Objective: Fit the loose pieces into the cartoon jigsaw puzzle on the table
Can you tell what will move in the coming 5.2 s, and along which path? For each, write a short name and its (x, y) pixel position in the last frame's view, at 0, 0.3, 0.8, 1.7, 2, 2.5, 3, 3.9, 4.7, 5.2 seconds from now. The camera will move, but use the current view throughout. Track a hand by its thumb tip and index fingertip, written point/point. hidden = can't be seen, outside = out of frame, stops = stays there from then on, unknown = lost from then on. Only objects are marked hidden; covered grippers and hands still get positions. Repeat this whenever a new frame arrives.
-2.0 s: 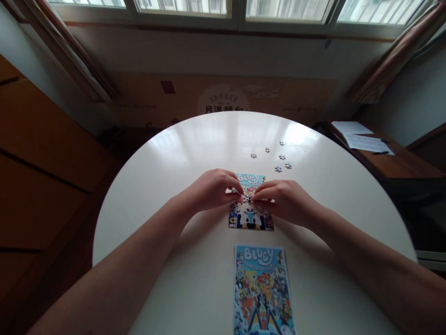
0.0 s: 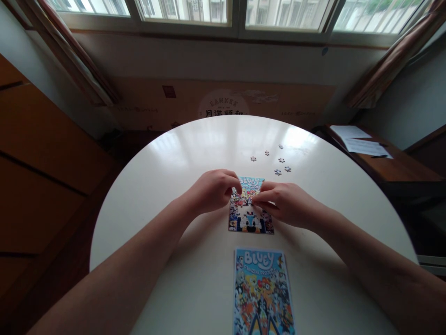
small jigsaw piece: (282, 160) (282, 160) (282, 160) (282, 160) (282, 160) (282, 160) (282, 160) (277, 156) (253, 191) (254, 184)
left hand: (228, 190)/(241, 197) (226, 184)/(235, 191) (222, 179)/(231, 182) (214, 176)/(220, 175) (211, 172)/(219, 171) (225, 172)/(229, 170) (226, 172)/(229, 175) (230, 172)/(235, 172) (252, 197)/(251, 199) (253, 189)/(250, 191)
right hand: (258, 204)/(253, 207) (257, 203)/(252, 205) (264, 192)/(259, 195) (265, 192)/(260, 194) (269, 188)/(263, 188) unknown

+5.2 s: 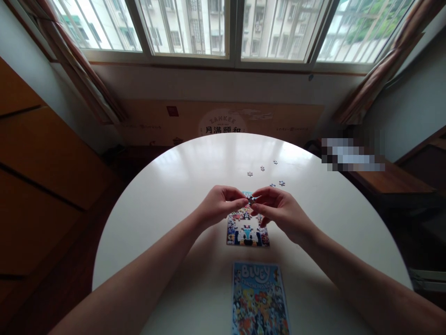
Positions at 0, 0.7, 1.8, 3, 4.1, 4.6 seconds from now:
small jigsaw piece: (251, 199) (254, 207) (250, 224) (247, 222) (248, 216) (248, 222)
left hand: (250, 204)/(248, 205) (254, 210)/(251, 215) (241, 215)/(243, 215) (239, 220)/(247, 224) (241, 208)/(244, 212) (217, 179)/(218, 181)
right hand: (251, 209)/(251, 199) (255, 208)/(255, 203) (258, 226)/(256, 228) (255, 227)/(250, 228) (256, 216)/(250, 217) unknown

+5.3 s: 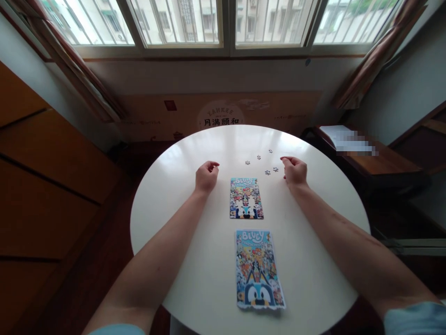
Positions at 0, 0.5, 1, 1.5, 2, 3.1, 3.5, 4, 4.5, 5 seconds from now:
small jigsaw piece: (270, 151) (270, 151) (270, 151) (270, 151) (269, 149) (258, 162) (241, 190) (243, 194) stops
left hand: (216, 168)/(219, 166) (210, 173)/(213, 169) (210, 175)/(212, 170) (209, 174)/(212, 170) (208, 173)/(211, 170) (218, 175)/(223, 172) (239, 191)/(236, 195) (241, 196)/(239, 199) (242, 194)/(237, 197) (243, 198)/(240, 199)
right hand: (283, 158)/(280, 158) (284, 158)/(281, 157) (284, 158)/(281, 158) (292, 145)/(287, 143) (271, 152)/(271, 147) (258, 164)/(257, 160) (242, 195)/(246, 193) (246, 189)/(247, 189) (250, 195)/(249, 195) (251, 197)/(249, 197)

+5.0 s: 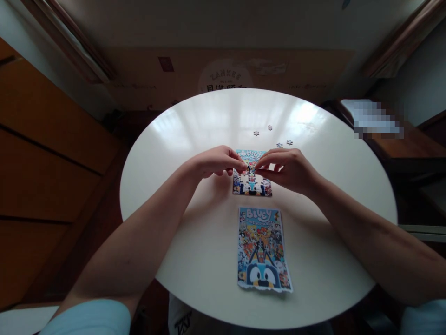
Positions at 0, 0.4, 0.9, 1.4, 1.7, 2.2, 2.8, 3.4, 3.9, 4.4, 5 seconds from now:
small jigsaw piece: (251, 169) (251, 168) (253, 169) (256, 167) (257, 167) (259, 161) (255, 170) (256, 175) (256, 173) (256, 176) (254, 171)
left hand: (249, 172)/(244, 174) (250, 171)/(245, 173) (251, 175)/(246, 175) (255, 178)/(249, 178) (260, 182)/(253, 182) (262, 169)/(257, 171) (245, 171)/(251, 173) (242, 171)/(253, 180) stops
right hand: (258, 171)/(256, 172) (257, 171)/(255, 172) (260, 169)/(256, 170) (260, 167)/(258, 166) (259, 169)/(257, 168) (260, 164)/(260, 163) (264, 170)/(258, 170) (262, 174)/(258, 176) (264, 174)/(260, 175) (260, 178)/(256, 178) (259, 173)/(251, 167)

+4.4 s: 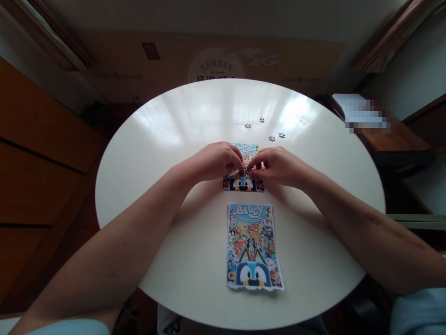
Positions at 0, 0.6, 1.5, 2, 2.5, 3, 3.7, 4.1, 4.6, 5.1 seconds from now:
small jigsaw piece: (246, 172) (244, 166) (250, 158) (251, 163) (251, 164) (245, 168) stops
left hand: (233, 167)/(245, 174) (233, 167)/(244, 175) (245, 160)/(244, 165) (247, 164)/(245, 168) (245, 163)/(248, 166) (239, 168)/(245, 171) (233, 167)/(242, 174) (230, 167)/(242, 176) (231, 167)/(243, 176) (234, 167)/(244, 176)
right hand: (251, 173)/(247, 173) (249, 168)/(242, 163) (253, 159)/(252, 160) (257, 169)/(253, 168) (257, 169)/(254, 171) (263, 172)/(260, 174) (255, 173)/(253, 176) (254, 174)/(252, 176) (256, 174)/(253, 176) (260, 170)/(258, 171)

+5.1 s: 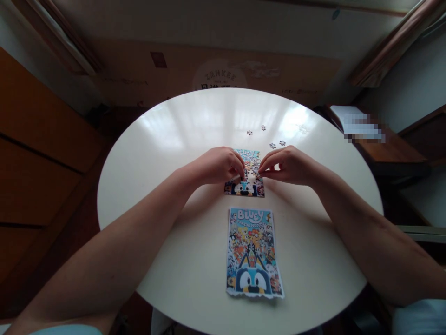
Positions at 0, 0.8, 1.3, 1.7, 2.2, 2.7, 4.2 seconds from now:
right hand: (262, 175)/(260, 176) (256, 179)/(252, 180) (257, 180)/(251, 181) (259, 175)/(255, 179) (263, 167)/(259, 172) (262, 177)/(256, 180) (260, 177)/(254, 179)

